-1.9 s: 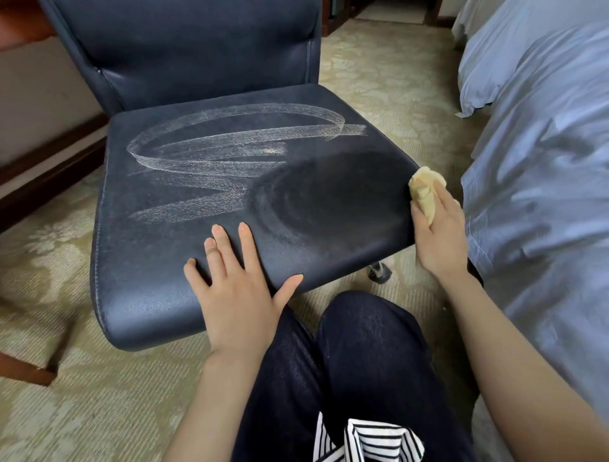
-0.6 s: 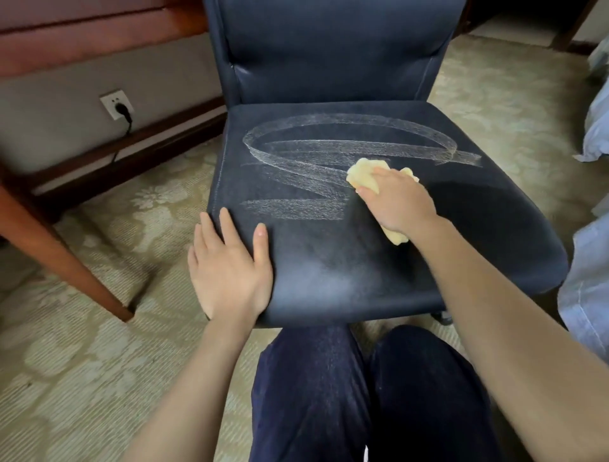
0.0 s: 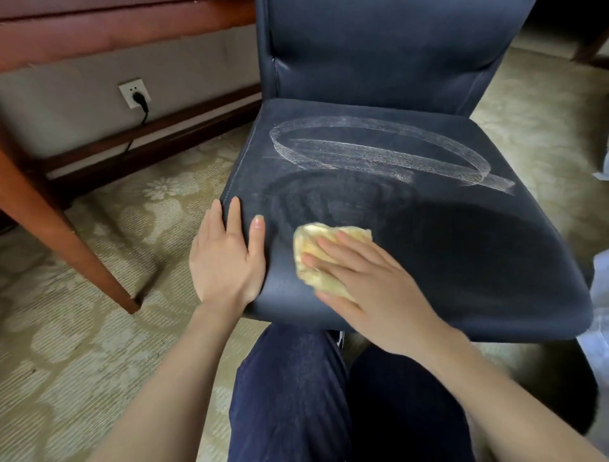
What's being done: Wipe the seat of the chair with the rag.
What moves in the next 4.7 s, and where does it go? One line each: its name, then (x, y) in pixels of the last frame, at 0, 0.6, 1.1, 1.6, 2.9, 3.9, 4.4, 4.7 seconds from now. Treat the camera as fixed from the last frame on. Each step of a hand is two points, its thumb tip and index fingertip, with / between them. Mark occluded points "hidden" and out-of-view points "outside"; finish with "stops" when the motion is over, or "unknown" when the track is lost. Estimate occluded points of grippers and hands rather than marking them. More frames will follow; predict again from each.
yellow rag: (325, 253) (288, 149) (284, 210) (306, 218) (335, 160) (306, 232) (316, 146) (261, 150)
black leather swivel chair: (385, 171) (378, 157) (376, 153) (375, 157) (380, 139) (369, 151) stops
left hand: (256, 216)/(230, 196) (246, 211)/(228, 192) (249, 211)/(231, 190) (276, 245)/(264, 223) (259, 175)/(254, 157) (265, 279)/(211, 199) stops
right hand: (324, 290)/(307, 254) (267, 164)/(260, 154) (274, 226)/(259, 203) (301, 233)/(303, 192) (339, 159)/(345, 149) (304, 262)/(289, 246) (302, 147)/(308, 142) (257, 153)/(255, 142)

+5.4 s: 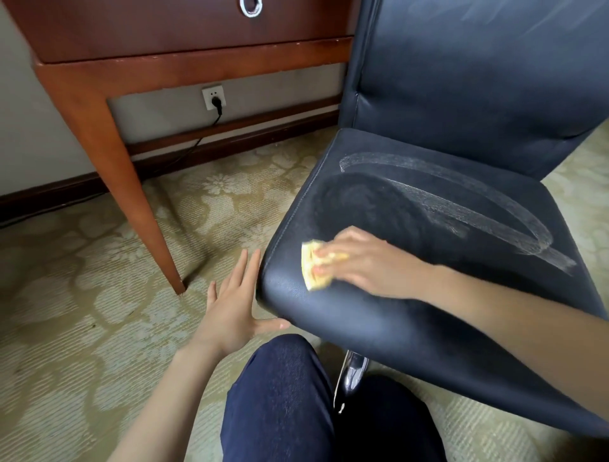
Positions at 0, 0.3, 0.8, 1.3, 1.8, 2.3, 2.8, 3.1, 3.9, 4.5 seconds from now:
yellow rag: (322, 263) (302, 191) (326, 299) (360, 257) (352, 217) (447, 285) (457, 227) (377, 237) (522, 247) (422, 286)
left hand: (291, 321)/(250, 243) (274, 323)/(240, 259) (273, 275)/(275, 237) (286, 258)/(297, 226) (296, 238)/(303, 213) (363, 256)/(340, 220) (370, 264)/(342, 221) (366, 261)/(341, 218) (370, 263)/(343, 215) (361, 253)/(341, 211)
right hand: (331, 262)/(315, 261) (303, 189)/(290, 184) (339, 326)/(320, 324) (371, 270)/(354, 262) (353, 230)/(341, 217) (444, 314)/(444, 290) (445, 232)/(445, 227) (377, 256)/(359, 231) (528, 261)/(518, 247) (427, 317)/(414, 290)

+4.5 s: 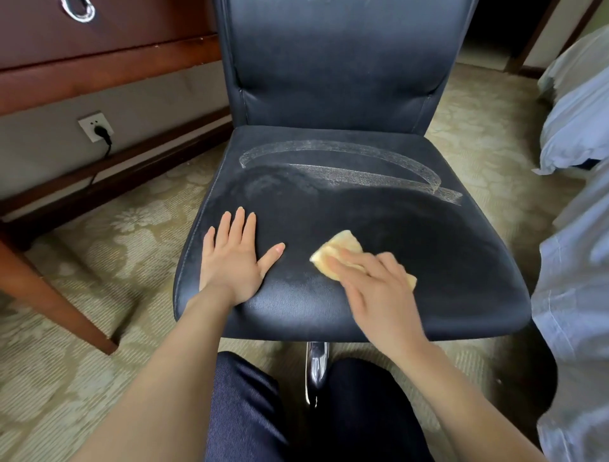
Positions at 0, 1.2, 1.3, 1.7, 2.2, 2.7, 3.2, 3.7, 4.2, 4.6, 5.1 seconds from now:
yellow rag: (341, 255) (373, 283) (411, 282) (497, 289) (291, 305) (421, 263) (256, 253) (323, 304) (300, 225) (234, 197) (248, 317)
black leather swivel chair: (338, 186) (338, 193) (338, 194) (335, 193) (338, 194) (338, 199) (330, 202) (325, 199) (323, 203) stops
left hand: (277, 242)/(249, 207) (280, 248)/(249, 214) (280, 247)/(249, 214) (284, 247)/(251, 215) (268, 238)/(251, 213) (258, 291)/(230, 243) (245, 353)/(176, 289) (229, 356)/(175, 288) (225, 361)/(176, 289) (217, 359)/(176, 288) (197, 359)/(175, 292)
right hand: (354, 283)/(334, 262) (381, 313)/(363, 287) (424, 312)/(414, 288) (466, 304)/(473, 285) (298, 326)/(275, 310) (418, 280)/(414, 261) (263, 272)/(246, 259) (336, 321)/(319, 307) (315, 231)/(301, 228) (240, 200)/(235, 196) (272, 336)/(251, 343)

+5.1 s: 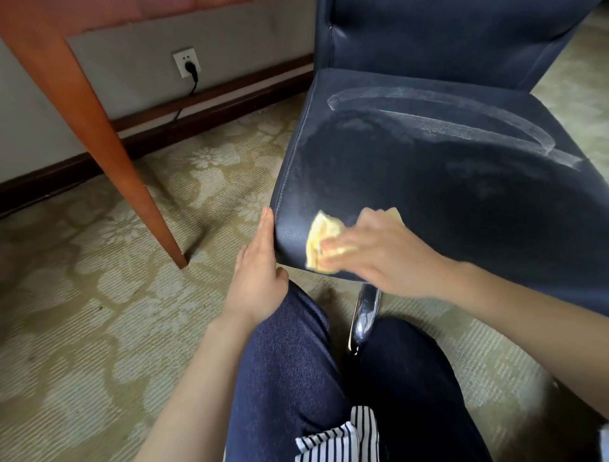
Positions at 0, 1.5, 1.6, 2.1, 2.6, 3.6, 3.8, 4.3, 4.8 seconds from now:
yellow rag: (328, 242) (363, 239) (389, 236) (605, 200) (539, 164) (562, 240) (556, 194) (558, 279) (545, 246)
black leather swivel chair: (428, 138) (450, 135) (453, 131) (454, 122) (459, 113) (472, 130) (474, 134) (468, 139) (468, 142)
left hand: (275, 270)/(266, 206) (303, 221)/(293, 183) (335, 214)/(321, 175) (473, 183)/(448, 137) (518, 211)/(471, 137) (463, 181)/(444, 140) (495, 202)/(481, 158) (488, 207)/(479, 170) (480, 207)/(474, 171)
right hand: (348, 264)/(328, 265) (374, 267)/(353, 250) (405, 268)/(386, 244) outside/(598, 194) (533, 172)/(515, 163) (578, 257)/(555, 242) (570, 209)/(554, 196) (566, 306)/(554, 285) (565, 258)/(543, 244)

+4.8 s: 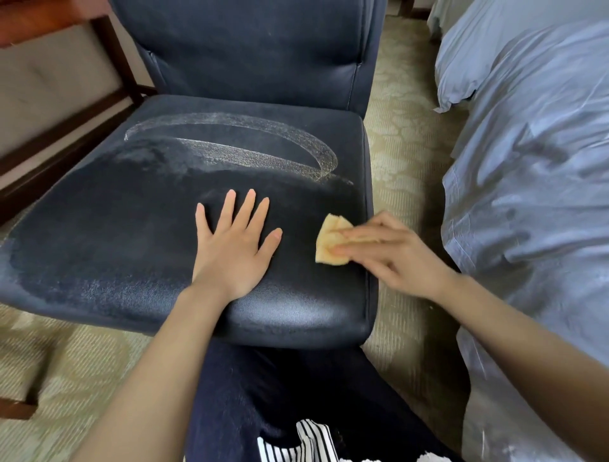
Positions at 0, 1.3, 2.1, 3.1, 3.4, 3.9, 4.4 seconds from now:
yellow rag: (335, 240) (323, 212) (330, 167) (363, 136) (343, 140) (265, 221) (350, 158)
black leather swivel chair: (238, 171) (245, 167) stops
left hand: (274, 228)/(263, 192) (247, 206)/(223, 172) (231, 209)/(212, 180) (211, 207)/(200, 180) stops
right hand: (351, 245)/(334, 239) (337, 230)/(320, 219) (336, 171)/(328, 172) (375, 137)/(375, 140) (348, 149)/(343, 148) (286, 242)/(257, 237) (357, 163)/(343, 155)

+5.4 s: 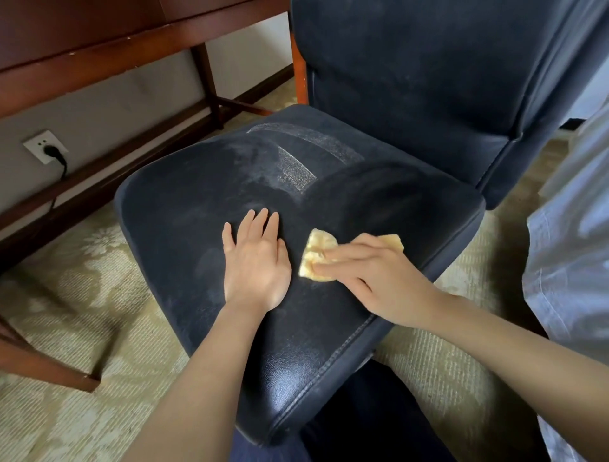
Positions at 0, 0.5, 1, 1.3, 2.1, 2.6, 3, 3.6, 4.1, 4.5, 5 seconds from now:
yellow rag: (324, 254) (416, 177) (358, 172) (316, 243) (467, 178) (354, 250) (332, 245) (421, 153) (321, 174) (317, 228) (366, 134)
black leather swivel chair: (333, 195) (341, 193) (335, 192) (336, 194) (326, 186) (327, 191) (330, 189) (326, 181) stops
left hand: (274, 235)/(270, 206) (276, 235)/(273, 208) (277, 236)/(272, 209) (276, 238)/(272, 210) (277, 238)/(273, 210) (276, 239)/(273, 211) (279, 238)/(275, 209) (312, 239)/(290, 201) (238, 190)/(226, 165) (242, 193)/(229, 174) (242, 195)/(226, 180)
right hand: (351, 278)/(324, 275) (427, 184)/(411, 179) (365, 183)/(358, 178) (328, 257)/(300, 253) (481, 187)/(469, 181) (356, 278)/(335, 269) (352, 257)/(331, 258) (435, 159)/(428, 152) (325, 177)/(320, 173) (322, 241)/(322, 247) (374, 134)/(370, 134)

